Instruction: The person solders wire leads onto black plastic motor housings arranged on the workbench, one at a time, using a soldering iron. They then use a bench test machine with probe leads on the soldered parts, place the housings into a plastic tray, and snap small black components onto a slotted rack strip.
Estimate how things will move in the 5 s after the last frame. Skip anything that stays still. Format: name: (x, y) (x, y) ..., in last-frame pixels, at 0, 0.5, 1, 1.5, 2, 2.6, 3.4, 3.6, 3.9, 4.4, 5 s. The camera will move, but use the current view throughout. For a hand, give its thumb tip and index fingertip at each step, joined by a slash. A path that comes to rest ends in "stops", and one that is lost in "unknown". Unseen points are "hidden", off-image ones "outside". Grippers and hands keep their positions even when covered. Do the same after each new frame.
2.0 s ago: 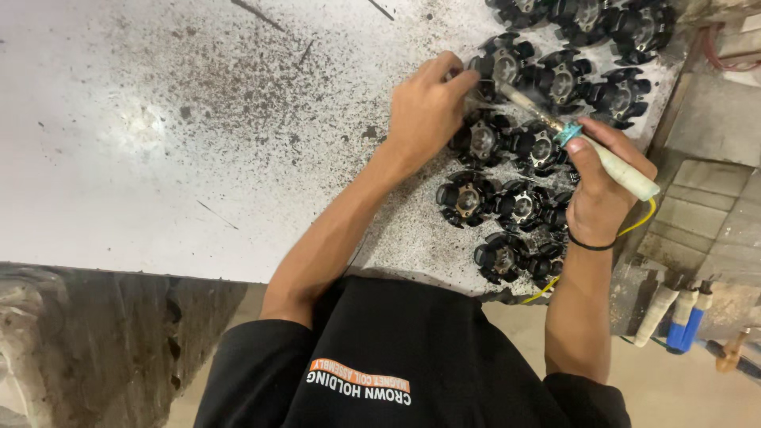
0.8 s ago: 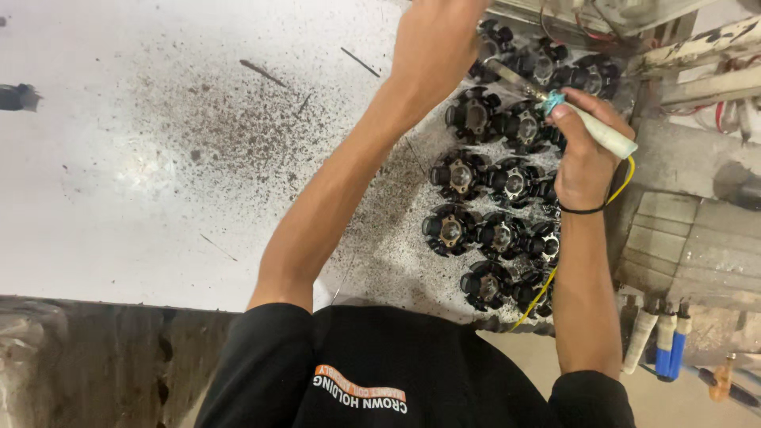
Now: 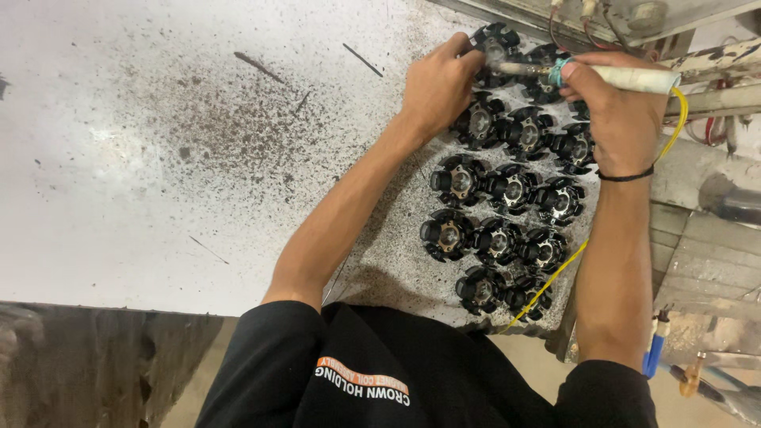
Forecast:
soldering iron with teal collar and yellow cord: (583, 75) (553, 183) (554, 170) (568, 121) (557, 154) (569, 147) (614, 403) (620, 341) (620, 341) (620, 341) hidden
white soldering iron with green cord: (629, 332) (629, 332) (629, 332) (629, 332) (629, 332) (629, 332) (629, 332) (629, 332) (625, 332) (541, 337) (494, 305)
thin solder wire: (482, 64) (455, 123) (457, 123) (461, 119) (443, 114) (445, 115) (407, 158) (424, 254) (458, 326) (449, 293) (438, 252)
left hand: (467, 70)/(478, 60) (439, 129)/(453, 115) (448, 133)/(456, 122) (450, 125)/(454, 117) (439, 119)/(444, 107) (437, 120)/(444, 110) (411, 137)/(420, 136) (423, 231)/(436, 231) (461, 313)/(469, 314) (522, 358)/(530, 357) (425, 259)/(450, 254)
right hand: (571, 72)/(573, 61) (547, 174)/(554, 157) (543, 165)/(548, 150) (565, 113)/(565, 115) (546, 146)/(547, 135) (556, 139)/(559, 128) (615, 406)/(605, 385) (594, 350)/(575, 326) (606, 342)/(623, 345) (513, 350)/(533, 344) (492, 317)/(482, 289)

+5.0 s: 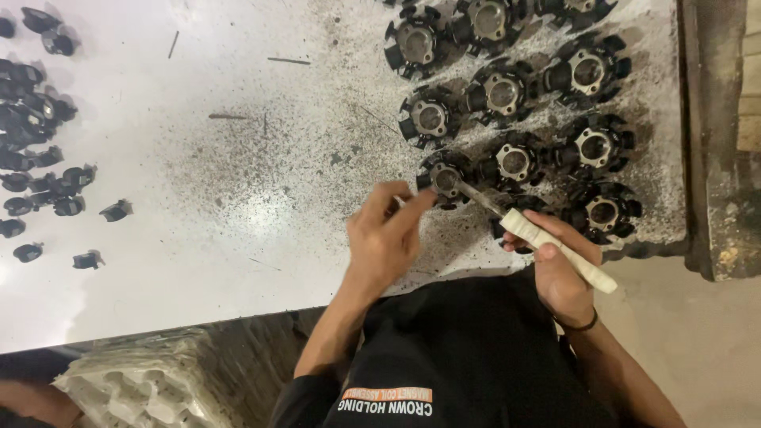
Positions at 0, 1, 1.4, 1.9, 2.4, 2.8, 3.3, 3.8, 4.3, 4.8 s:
white soldering iron with green cord: (530, 233) (513, 233) (514, 235) (518, 232) (564, 203) (505, 151) (506, 145) stops
thin solder wire: (428, 197) (423, 192) (425, 193) (426, 191) (420, 194) (400, 126) (407, 128) (414, 123) (410, 125) (412, 118)
left hand: (420, 209)/(438, 196) (422, 204)/(432, 187) (420, 203)/(430, 189) (424, 206)/(431, 189) (409, 205)/(417, 192) (393, 141)/(409, 115) (407, 139)/(414, 126) (412, 132)/(415, 130) (411, 137)/(416, 126) (415, 130)/(417, 122)
right hand: (544, 246)/(528, 216) (524, 241)/(515, 220) (527, 241)/(519, 220) (531, 240)/(521, 219) (573, 209)/(563, 187) (512, 152)/(505, 138) (520, 147)/(511, 139) (526, 145)/(515, 137) stops

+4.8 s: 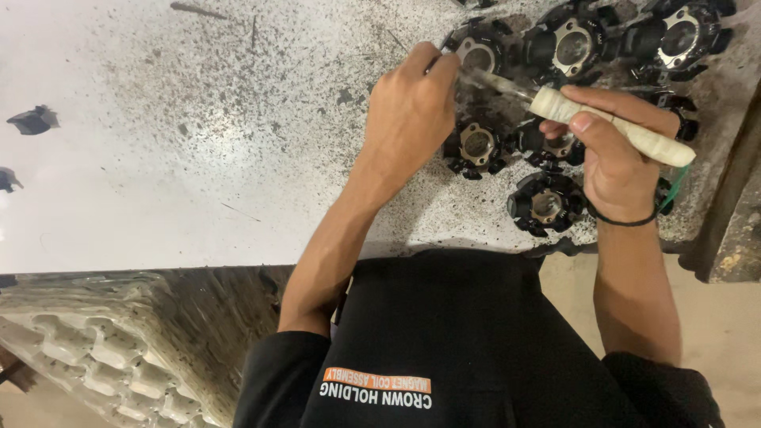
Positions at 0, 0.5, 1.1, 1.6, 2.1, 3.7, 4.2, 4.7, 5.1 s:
white soldering iron with green cord: (567, 112) (579, 15) (577, 7) outside outside outside stops
thin solder wire: (447, 57) (450, 13) outside outside outside outside outside outside outside
left hand: (447, 74)/(452, 63) outside outside outside outside outside outside outside outside
right hand: (587, 115)/(575, 102) (594, 13)/outside (594, 10)/outside outside outside outside stops

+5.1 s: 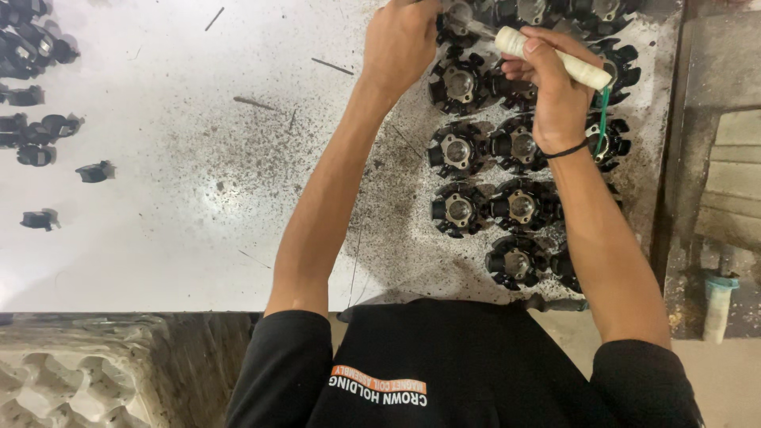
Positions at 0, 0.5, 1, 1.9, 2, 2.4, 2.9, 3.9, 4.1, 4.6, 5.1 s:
white soldering iron with green cord: (526, 48) (534, 39) (595, 48) (591, 51) (589, 50) (592, 50) (609, 44) (581, 127) (582, 130) (591, 126) (601, 129)
thin solder wire: (440, 8) outside outside (508, 5) (507, 3) outside outside (507, 76) (505, 74) (505, 74) (512, 59)
left hand: (429, 18)/(437, 11) (435, 8)/(438, 2) outside (493, 9)/(503, 2) (495, 3)/outside (496, 7)/(502, 6) outside (491, 84)/(503, 74) (492, 78)/(505, 71) (494, 81)/(503, 75) (501, 70)/(503, 65)
right hand: (536, 45)/(526, 32) (553, 36)/(542, 20) (610, 45)/(602, 30) (601, 49)/(592, 36) (598, 48)/(592, 35) (602, 47)/(597, 32) (632, 42)/(619, 25) (590, 128)/(584, 112) (589, 129)/(583, 115) (597, 127)/(591, 113) (622, 130)/(612, 115)

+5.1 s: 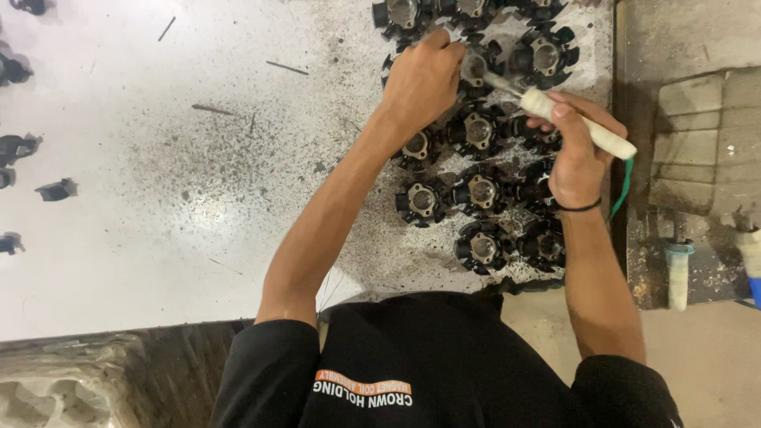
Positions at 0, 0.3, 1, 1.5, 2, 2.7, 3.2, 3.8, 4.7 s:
white soldering iron with green cord: (549, 109) (543, 187) (540, 181) (542, 182) (547, 180) (539, 255) (542, 252) (548, 251) (538, 316)
thin solder wire: (463, 50) (460, 125) (463, 138) (465, 131) (468, 121) (463, 200) (465, 202) (464, 200) (456, 263)
left hand: (453, 61)/(454, 56) (444, 139)/(458, 125) (449, 146)/(461, 136) (455, 141)/(463, 137) (459, 136)/(462, 125) (456, 214)/(464, 200) (458, 221)/(464, 205) (458, 217)/(463, 204) (450, 277)/(459, 261)
right hand: (568, 108)/(559, 95) (554, 185)/(548, 170) (550, 181)/(543, 167) (553, 184)/(548, 170) (564, 183)/(559, 166) (550, 262)/(547, 247) (555, 255)/(548, 240) (559, 257)/(551, 242) (543, 326)/(544, 310)

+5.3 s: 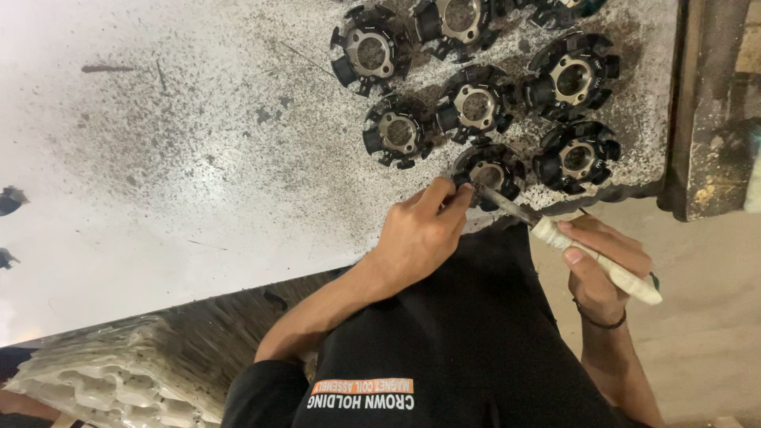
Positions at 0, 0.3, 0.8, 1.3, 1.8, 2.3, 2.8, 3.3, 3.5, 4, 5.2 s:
white soldering iron with green cord: (562, 241) (569, 238) (569, 238) (680, 230) (624, 242) (639, 227) (637, 233) (643, 234) (698, 225) (627, 174) (632, 164)
thin solder wire: (466, 188) (465, 186) (466, 185) (460, 194) (540, 173) (542, 167) (544, 168) (546, 166) (551, 174) (538, 93) (534, 93)
left hand: (459, 211)/(469, 188) (454, 205)/(466, 187) (453, 206)/(464, 187) (447, 204)/(453, 199) (507, 193)/(535, 174) (525, 190)/(541, 170) (530, 188)/(541, 170) (537, 183)/(546, 168) (537, 189)/(555, 167) (522, 105)/(536, 76) (521, 111)/(533, 99)
right hand: (571, 251)/(567, 225) (578, 255)/(570, 227) (581, 253)/(573, 228) (691, 237)/(693, 211) (636, 253)/(634, 226) (650, 234)/(635, 213) (651, 243)/(640, 220) (656, 243)/(647, 219) (712, 232)/(706, 212) (648, 185)/(648, 166) (656, 174)/(653, 164)

